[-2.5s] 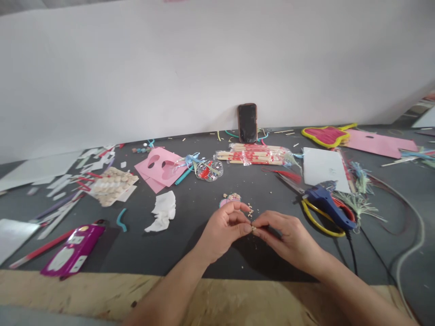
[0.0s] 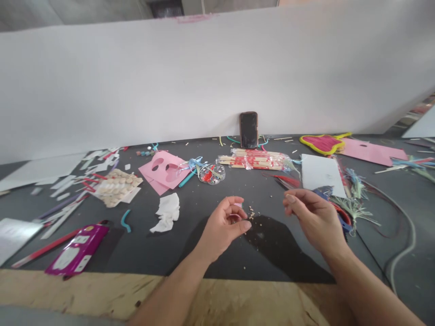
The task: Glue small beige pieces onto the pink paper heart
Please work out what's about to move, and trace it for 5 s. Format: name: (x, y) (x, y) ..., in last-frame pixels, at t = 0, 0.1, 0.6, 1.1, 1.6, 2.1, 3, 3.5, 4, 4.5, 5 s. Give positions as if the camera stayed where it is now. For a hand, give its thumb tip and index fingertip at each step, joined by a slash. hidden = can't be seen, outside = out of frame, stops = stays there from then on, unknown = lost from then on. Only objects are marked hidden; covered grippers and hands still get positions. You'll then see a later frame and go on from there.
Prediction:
translucent glue stick: (391, 169) (391, 169) (391, 169) (391, 169) (391, 169) (391, 169) (391, 169) (391, 169) (391, 169) (275, 170) (285, 167)
left hand: (251, 221)/(243, 202) (247, 215)/(240, 199) (243, 215)/(237, 205) (249, 223)/(244, 209) (244, 252)/(240, 245) (231, 257)/(233, 246) (208, 262)/(209, 234) (214, 268)/(216, 235) (216, 270)/(215, 232) (212, 262)/(211, 232) (220, 257)/(226, 245)
right hand: (287, 194)/(285, 195) (286, 197)/(285, 197) (270, 251)/(265, 240) (310, 285)/(301, 266) (324, 303)/(312, 282) (312, 299)/(301, 280) (432, 245)/(421, 230) unknown

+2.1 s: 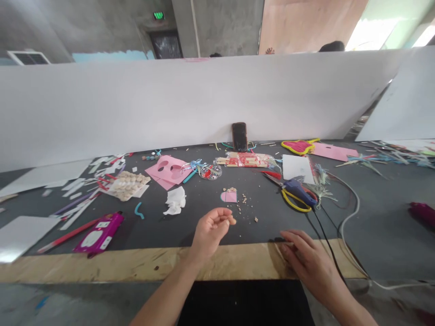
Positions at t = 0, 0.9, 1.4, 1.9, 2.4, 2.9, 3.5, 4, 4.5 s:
blue hot glue gun: (298, 190) (298, 190) (298, 190) (298, 190) (298, 190) (298, 190) (298, 190) (298, 190) (318, 172)
translucent glue stick: (347, 164) (347, 164) (347, 164) (347, 164) (261, 167) (268, 164) stops
left hand: (230, 220)/(231, 215) (211, 233)/(212, 212) (215, 242)/(217, 216) (217, 244)/(216, 213) (214, 235)/(213, 211) (221, 226)/(225, 218) (237, 200)/(243, 196) (238, 196)/(243, 197) (252, 189)/(255, 185)
right hand: (286, 244)/(279, 235) (359, 203)/(354, 196) unknown

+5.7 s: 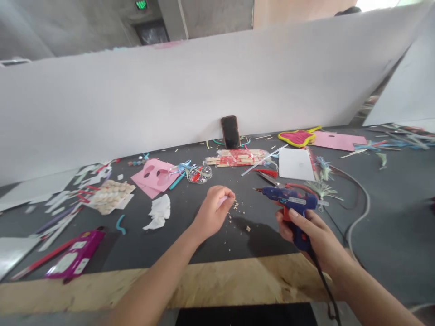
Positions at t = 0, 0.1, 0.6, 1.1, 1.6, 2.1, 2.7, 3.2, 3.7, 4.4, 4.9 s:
blue hot glue gun: (294, 203) (282, 211) (274, 218) (277, 214) (272, 222) (271, 221) (269, 221) (269, 220) (269, 220) (269, 221) (279, 211)
tiny beige piece: (234, 198) (229, 201) (227, 205) (231, 210) (233, 215) stops
left hand: (232, 197)/(235, 200) (226, 201)/(228, 204) (224, 203)/(228, 206) (228, 208)/(227, 211) (230, 211)/(231, 214) stops
right hand: (288, 210)/(281, 218) (280, 212)/(271, 225) (280, 220)/(261, 230) (283, 217)/(266, 231) (272, 228)/(261, 241) (271, 228)/(262, 242) (270, 228)/(263, 245) (270, 227)/(266, 247) (268, 226)/(265, 246) (270, 229)/(264, 248) (280, 216)/(267, 222)

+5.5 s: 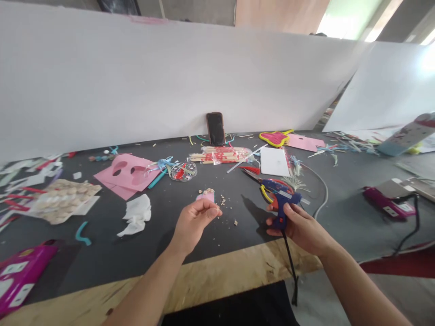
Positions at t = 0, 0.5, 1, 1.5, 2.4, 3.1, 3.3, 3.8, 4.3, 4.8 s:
small cluster of beige pieces: (236, 222) (236, 222) (236, 222) (236, 222) (225, 203) (227, 211) stops
left hand: (219, 207)/(219, 213) (219, 207)/(219, 212) (219, 207)/(219, 212) (221, 208)/(220, 213) (219, 206)/(219, 209) (225, 212)/(223, 215) stops
right hand: (282, 204)/(274, 203) (286, 219)/(280, 209) (289, 221)/(280, 213) (271, 207)/(267, 200) (229, 206)/(225, 205) (232, 213)/(227, 212) stops

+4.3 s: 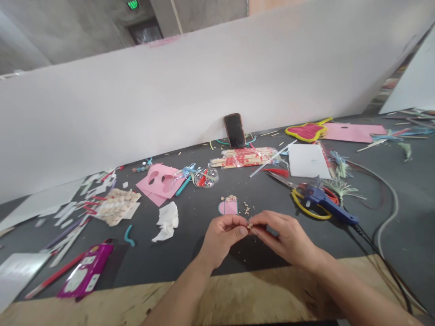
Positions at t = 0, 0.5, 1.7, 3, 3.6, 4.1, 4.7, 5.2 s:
left hand: (249, 229)/(247, 227) (249, 227)/(248, 227) (250, 227)/(251, 227) (250, 227)/(252, 229) (250, 226)/(251, 229) (248, 225)/(249, 226) (249, 225)/(251, 228) (239, 216)/(242, 221)

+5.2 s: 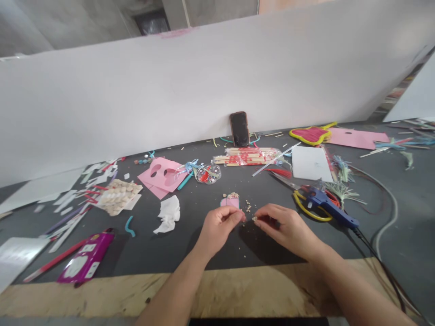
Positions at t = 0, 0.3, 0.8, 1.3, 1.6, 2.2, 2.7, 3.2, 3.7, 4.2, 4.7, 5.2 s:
blue hot glue gun: (326, 203) (326, 203) (326, 203) (326, 203) (326, 203) (326, 203) (326, 203) (323, 203) (362, 206) (293, 228) (289, 229) (288, 228)
small cluster of beige pieces: (255, 218) (253, 225) stops
tiny beige piece: hidden hidden (248, 204) (248, 204) (246, 204) (241, 207) (235, 206) (240, 214) (228, 204) (240, 211) stops
left hand: (243, 213)/(245, 218) (234, 213)/(241, 213) (235, 214)/(242, 210) (228, 212)/(240, 209) (228, 211)/(240, 209) (241, 211)/(246, 208) (235, 207)/(235, 206) (242, 215)/(239, 214) (230, 205)/(228, 203) (240, 213)/(238, 214) stops
right hand: (258, 221)/(256, 222) (256, 226)/(252, 227) (269, 208)/(259, 207) (256, 206)/(247, 207) (253, 205)/(247, 209) (245, 210)/(240, 211) (286, 193)/(277, 185) (324, 214)/(325, 197) (345, 220)/(340, 220) (295, 244)/(281, 246) (288, 244)/(277, 250) (288, 245)/(278, 248)

